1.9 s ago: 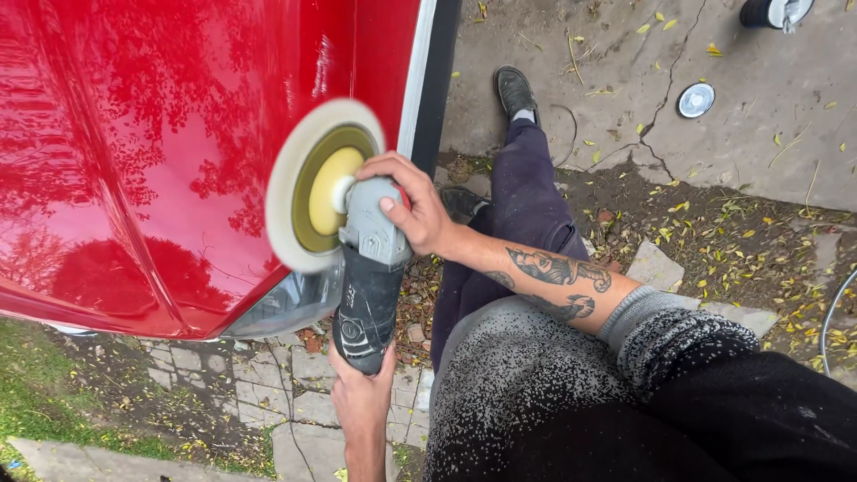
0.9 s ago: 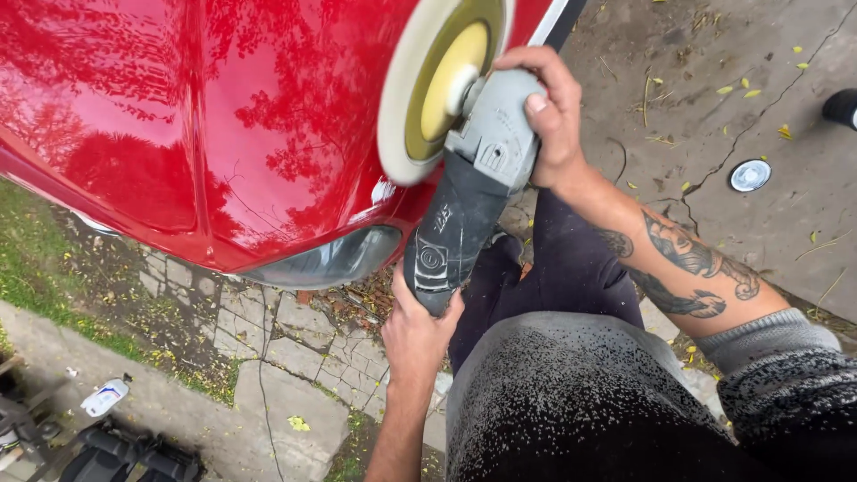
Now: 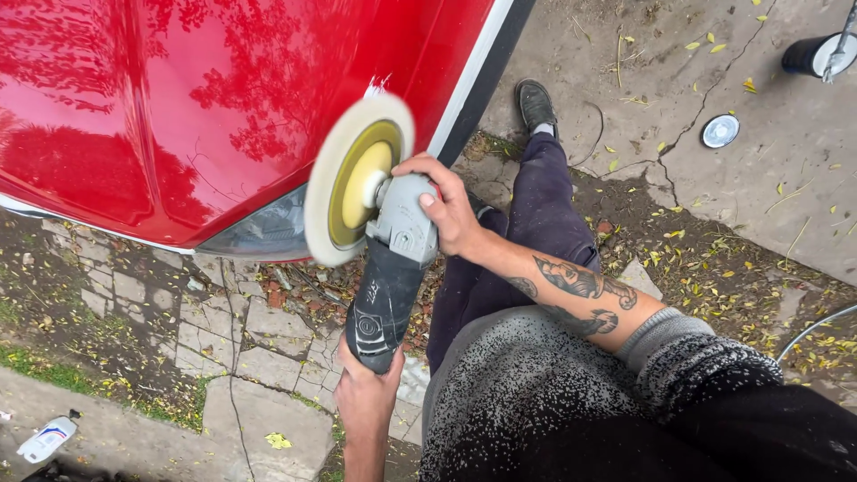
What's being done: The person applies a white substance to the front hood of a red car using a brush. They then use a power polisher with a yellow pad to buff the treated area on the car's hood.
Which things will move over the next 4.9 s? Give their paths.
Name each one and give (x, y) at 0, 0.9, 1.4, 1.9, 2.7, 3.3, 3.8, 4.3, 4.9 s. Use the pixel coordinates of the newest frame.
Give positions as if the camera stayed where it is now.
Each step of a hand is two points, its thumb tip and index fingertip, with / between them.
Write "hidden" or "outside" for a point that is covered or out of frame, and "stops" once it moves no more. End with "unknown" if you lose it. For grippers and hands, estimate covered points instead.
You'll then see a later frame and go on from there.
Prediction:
power polisher with yellow pad: (383, 225) (357, 247) (455, 28) outside (345, 216) outside outside (378, 232) outside
left hand: (400, 349)/(341, 330) (382, 366)/(321, 351) (475, 227)/(403, 203) (485, 192)/(413, 164) (396, 328)/(347, 303) (518, 133)/(447, 105) (568, 163)/(499, 135) (445, 347)/(412, 322) (502, 206)/(457, 180)
right hand: (426, 197)/(398, 174) (389, 226)/(366, 200) outside outside (336, 222)/(329, 185) outside outside (338, 243)/(335, 209) outside

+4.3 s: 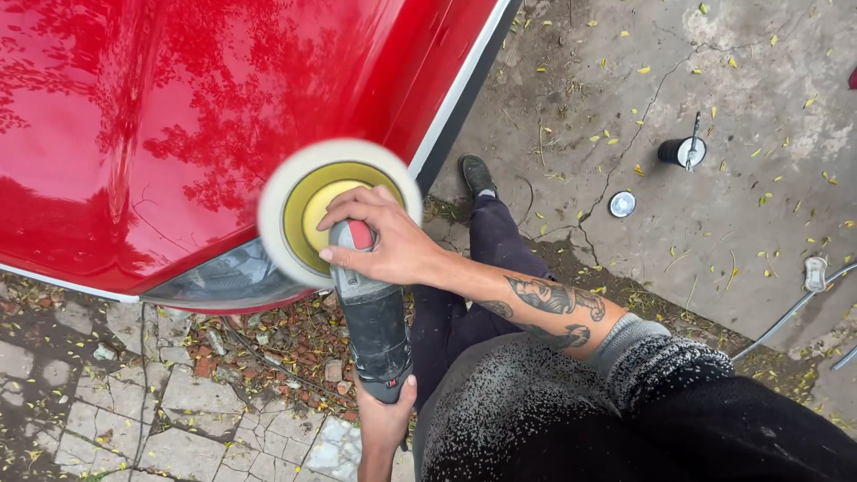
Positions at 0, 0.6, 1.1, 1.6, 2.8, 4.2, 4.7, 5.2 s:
power polisher with yellow pad: (356, 260) (433, 51) outside (392, 189) (445, 87) outside (376, 179) (400, 148)
left hand: (412, 376)/(379, 355) (469, 235)/(430, 214) (511, 145)/(438, 119) (387, 329)/(324, 297) (441, 252)/(376, 212) (503, 162)/(422, 130) (383, 336)/(319, 298) (403, 301)/(340, 268)
right hand: (330, 257)/(327, 229) outside outside (452, 150)/(420, 132) (513, 36)/(468, 20) outside (449, 135)/(413, 112) (473, 105)/(432, 90)

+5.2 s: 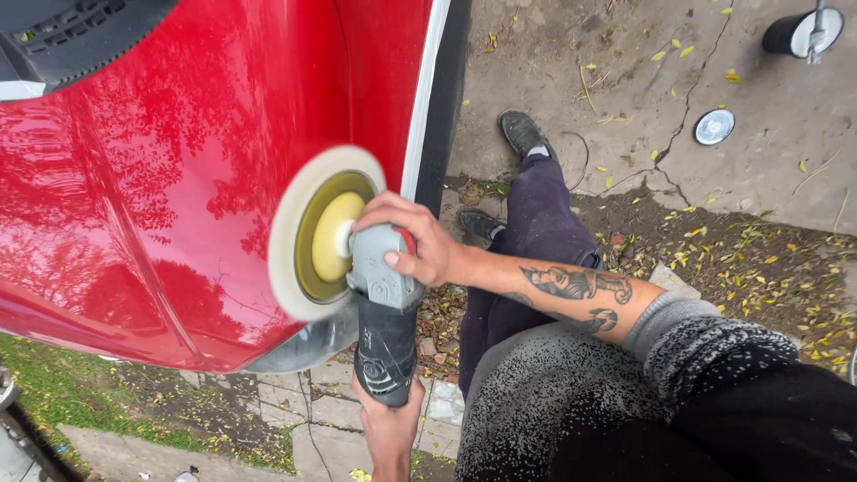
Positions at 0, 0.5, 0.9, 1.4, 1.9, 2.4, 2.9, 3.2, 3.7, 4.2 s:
power polisher with yellow pad: (364, 265) (397, 160) (380, 327) (435, 355) (457, 188) (420, 302) (434, 206) (393, 221) (368, 350) (409, 330)
left hand: (415, 380)/(354, 362) (461, 292)/(392, 273) (428, 403)/(385, 388) (511, 416)/(462, 399) (561, 256)/(504, 247) (543, 294)/(509, 308) (560, 248)/(505, 248) (533, 263)/(482, 256) (488, 343)/(459, 345) (516, 344)/(483, 348)
right hand: (390, 258)/(362, 229) (409, 141)/(374, 97) (384, 340)/(366, 308) (416, 379)/(399, 356) (437, 196)/(418, 179) (402, 346)/(382, 334) (415, 229)/(392, 211) (364, 250)/(342, 229) (348, 399)/(328, 387) (390, 362)/(373, 351)

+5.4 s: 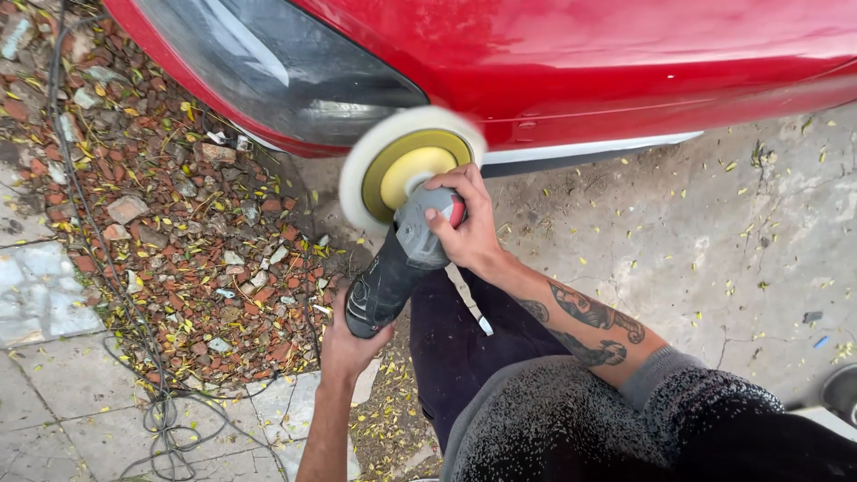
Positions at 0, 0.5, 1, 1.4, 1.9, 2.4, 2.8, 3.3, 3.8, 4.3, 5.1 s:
power polisher with yellow pad: (412, 217) (437, 193) (646, 166) (740, 160) (698, 183) outside (790, 156) (541, 167) (526, 161) (843, 130) (471, 165)
left hand: (391, 326)/(344, 280) (438, 311)/(383, 276) (588, 283)/(538, 248) (663, 273)/(619, 232) (675, 284)/(631, 253) (777, 273)/(725, 221) (718, 274)/(664, 231) (571, 281)/(532, 265) (554, 275)/(532, 269) (745, 266)/(685, 221) (514, 268)/(494, 257)
right hand: (426, 214)/(430, 187) (465, 208)/(465, 170) (734, 186)/(730, 146) (823, 167)/(822, 132) (751, 189)/(750, 160) outside (835, 159)/(844, 134) (562, 201)/(561, 148) (529, 169)/(533, 109) outside (474, 180)/(482, 125)

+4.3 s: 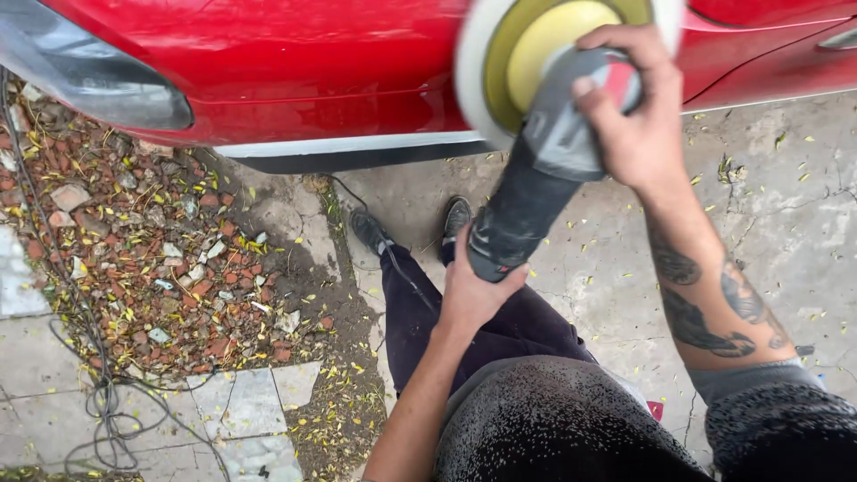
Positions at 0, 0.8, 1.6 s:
power polisher with yellow pad: (562, 118) (197, 144) (544, 126)
left hand: (523, 270)/(472, 219) (305, 260)/(309, 250) (499, 248)/(460, 194)
right hand: (572, 89)/(580, 49) (110, 149)/(112, 93) (530, 141)/(553, 92)

